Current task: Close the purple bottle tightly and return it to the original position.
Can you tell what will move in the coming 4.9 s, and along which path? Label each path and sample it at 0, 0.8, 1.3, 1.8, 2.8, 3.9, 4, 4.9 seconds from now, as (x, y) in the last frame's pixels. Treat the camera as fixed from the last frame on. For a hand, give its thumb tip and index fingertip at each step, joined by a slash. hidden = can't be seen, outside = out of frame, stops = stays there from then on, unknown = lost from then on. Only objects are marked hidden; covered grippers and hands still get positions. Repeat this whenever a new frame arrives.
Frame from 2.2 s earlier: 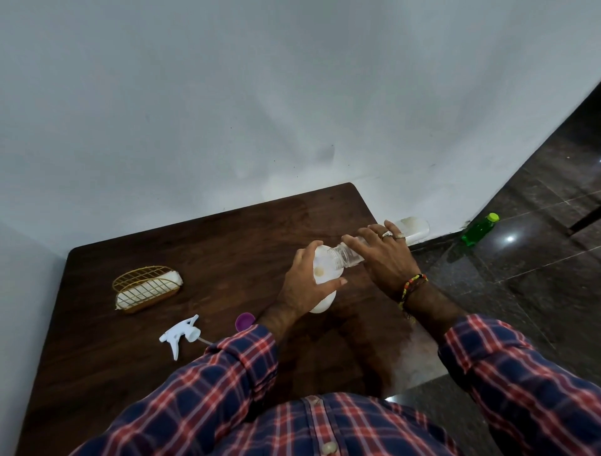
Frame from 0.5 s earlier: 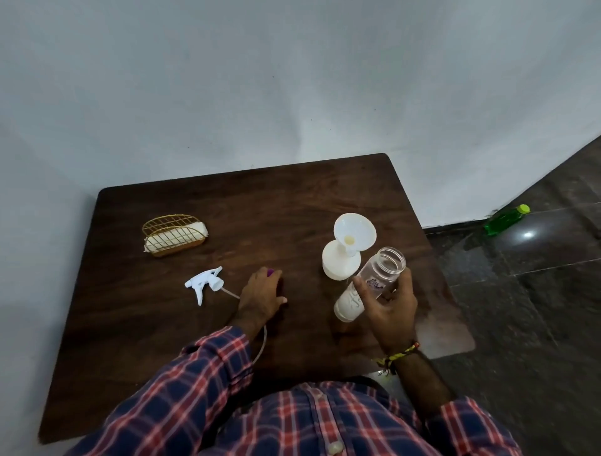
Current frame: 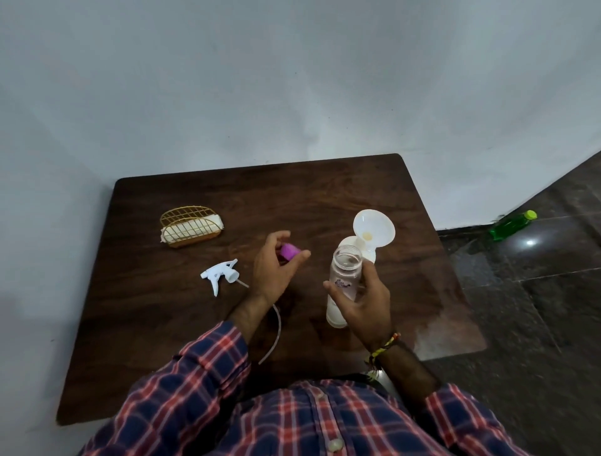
clear tall bottle: (343, 285) (301, 257) (311, 260) (311, 263) (295, 255) (281, 255) (283, 257) (173, 159)
purple bottle cap: (289, 251) (274, 234) (290, 218) (292, 218) (270, 219) (262, 229) (262, 231) (162, 130)
left hand: (308, 253)/(291, 236) (296, 224)/(269, 225) (298, 221)/(286, 207) (279, 228)/(278, 209) (283, 226)/(271, 204) (285, 231)/(255, 209) (283, 230)/(253, 211) (192, 300)/(174, 265)
right hand: (327, 283)/(348, 258) (286, 265)/(297, 228) (286, 256)/(295, 222) (287, 254)/(295, 220) (269, 252)/(282, 217) (266, 261)/(271, 229) (264, 260)/(271, 232) (160, 158)/(174, 137)

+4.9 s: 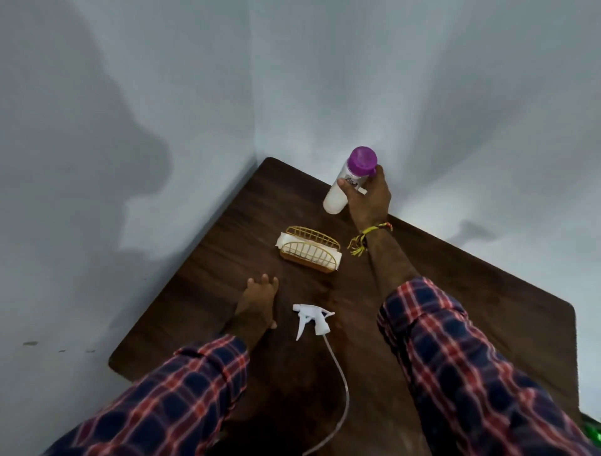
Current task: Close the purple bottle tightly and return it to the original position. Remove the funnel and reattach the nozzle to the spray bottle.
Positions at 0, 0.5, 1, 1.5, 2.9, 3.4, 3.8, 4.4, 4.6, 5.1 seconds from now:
clear tall bottle: (345, 186) (333, 183) stops
purple bottle cap: (362, 161) (341, 155) (345, 158) stops
white funnel: (556, 444) (556, 444) (556, 444) (556, 444) (549, 433) (514, 394) (403, 315) (381, 247) (386, 238) (392, 229)
left hand: (271, 326)/(273, 276) (269, 325)/(274, 277) (273, 326)/(275, 276) (376, 368)/(376, 329) (506, 450)/(485, 408) (444, 372)/(432, 331) (296, 293)/(288, 278) (288, 299)/(289, 280) stops
right hand: (338, 182)/(362, 166) (322, 179)/(346, 162) (347, 226)/(374, 211) (520, 390)/(532, 401) (581, 453)/(578, 442) (539, 418)/(554, 421) (422, 324)/(430, 323) (365, 272)/(364, 265) (366, 261)/(369, 259) (365, 253)/(375, 240)

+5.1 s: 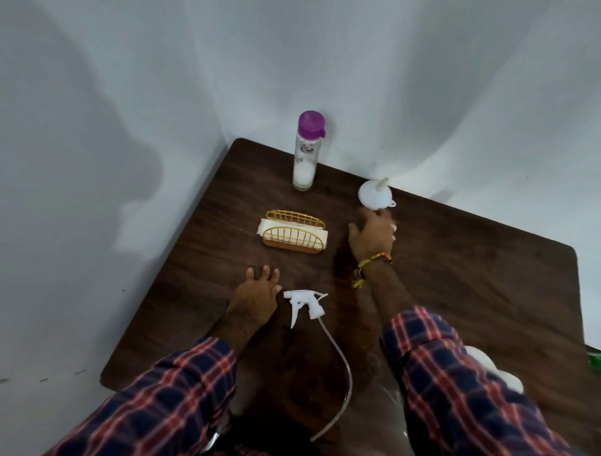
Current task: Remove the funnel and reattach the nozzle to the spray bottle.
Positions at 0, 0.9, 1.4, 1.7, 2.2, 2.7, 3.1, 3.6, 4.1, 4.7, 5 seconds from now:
white spray nozzle with tube: (305, 303) (428, 265) outside outside outside (536, 379) (511, 379) (506, 379) (502, 384) (512, 378) (510, 378)
translucent white spray bottle: (488, 367) (488, 367) (488, 367) (488, 367) (479, 386) (474, 387) (473, 392) (462, 388) stops
left hand: (276, 287)/(275, 268) (366, 378)/(371, 359) (538, 396)/(538, 389) (556, 383)/(561, 380) (513, 408)/(513, 373) (510, 400)/(499, 370) (509, 403)/(505, 376) (491, 385)/(498, 380) (487, 404)/(485, 385) (488, 410)/(474, 370) (506, 420)/(478, 365)
right hand: (350, 227)/(359, 212) (432, 296)/(462, 282) outside outside outside (544, 395)/(557, 374) (522, 394)/(521, 374) (502, 395)/(521, 379) (507, 401)/(522, 392) (506, 401)/(522, 396) (502, 399)/(509, 385)

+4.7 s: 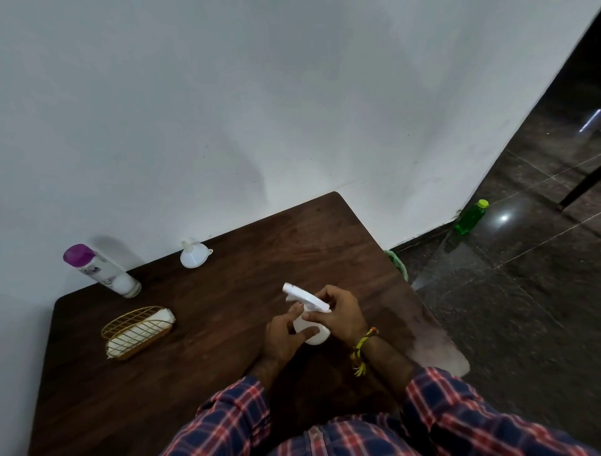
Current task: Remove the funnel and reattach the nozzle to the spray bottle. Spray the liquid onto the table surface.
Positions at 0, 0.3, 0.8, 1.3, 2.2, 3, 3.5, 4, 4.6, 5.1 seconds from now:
white spray nozzle with tube: (306, 298) (308, 299) (308, 300) (310, 299) (287, 312) (251, 361) (279, 324) (296, 365) (298, 331) (326, 280)
translucent white spray bottle: (314, 329) (312, 330) (316, 329) (316, 322) (308, 363) (309, 419) (326, 394) (375, 397) (370, 373) (373, 346)
left hand: (318, 329)/(306, 312) (321, 326)/(305, 306) (319, 323)/(311, 315) (322, 316)/(317, 316) (249, 374)/(244, 363) (214, 414)/(206, 391) (216, 413)/(206, 386) (244, 402)/(227, 371) (250, 385)/(236, 356) (263, 363)/(249, 338)
right hand: (303, 316)/(312, 305) (305, 316)/(303, 305) (307, 312)/(306, 297) (301, 307)/(311, 300) (273, 318)/(270, 317) (231, 380)/(242, 365) (260, 337)/(279, 333) (285, 381)/(279, 365) (287, 344)/(304, 331) (312, 290)/(332, 286)

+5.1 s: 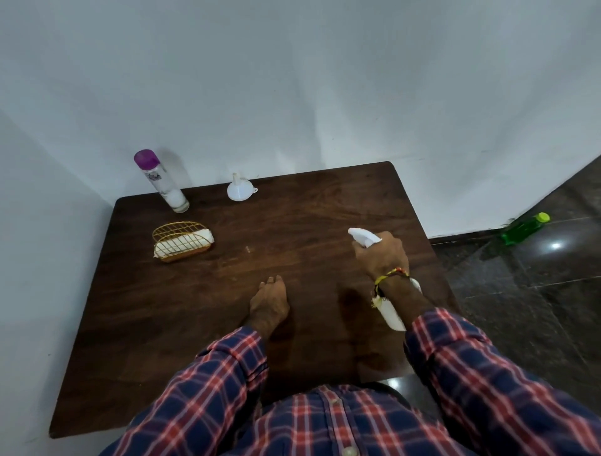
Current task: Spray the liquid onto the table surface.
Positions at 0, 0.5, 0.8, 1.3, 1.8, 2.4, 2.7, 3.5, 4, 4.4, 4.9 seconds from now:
white spray nozzle with tube: (364, 237) (344, 260) (314, 264) (327, 242) (333, 253) (342, 162) (318, 134) (322, 135) (324, 137) (315, 140) (315, 140)
translucent white spray bottle: (394, 307) (392, 319) (372, 315) (391, 289) (398, 301) (347, 218) (322, 182) (319, 169) stops
left hand: (285, 297)/(277, 273) (285, 293)/(276, 270) (266, 296)/(259, 275) (270, 291)/(264, 269) (284, 276)/(279, 258) (285, 259)/(273, 232) (284, 260)/(271, 234) (284, 262)/(272, 237) (283, 262)/(272, 236) (268, 261)/(258, 241) (179, 317)/(161, 284)
right hand: (349, 242)/(368, 245) (328, 268)/(346, 263) (309, 278)/(329, 266) (324, 249)/(344, 246) (325, 260)/(342, 260) (325, 178)/(330, 178) (302, 152)/(307, 151) (320, 153)/(320, 145) (327, 161)/(327, 145) (332, 215)/(335, 206) (217, 231)/(217, 229)

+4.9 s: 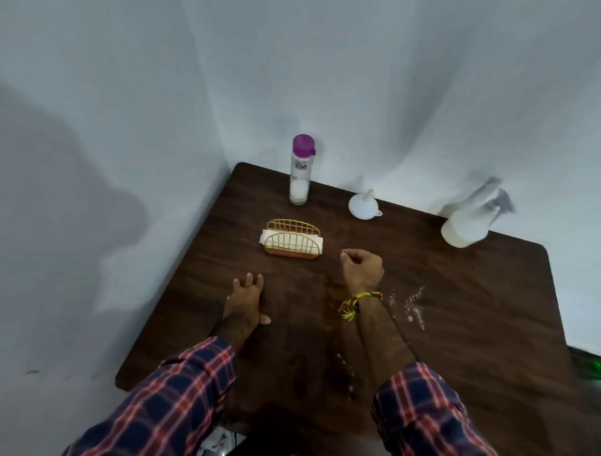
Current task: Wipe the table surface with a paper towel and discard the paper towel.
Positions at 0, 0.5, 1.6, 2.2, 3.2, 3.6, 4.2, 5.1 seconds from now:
folded white paper towel: hidden (296, 241) (392, 336) (368, 281) (367, 302) (365, 331) (345, 332) (344, 404)
left hand: (266, 322)/(257, 274) (265, 320)/(259, 275) (383, 349)/(377, 332) (317, 291)/(302, 274) (294, 319)/(299, 293) (290, 325)/(298, 297) (292, 333)/(296, 305) (279, 403)/(290, 364)
right hand: (345, 253)/(344, 250) (317, 238)/(320, 239) (425, 323)/(422, 317) (383, 285)/(383, 274) (348, 312)/(362, 297) (337, 343)/(355, 333) (319, 355)/(336, 338) (315, 438)/(334, 416)

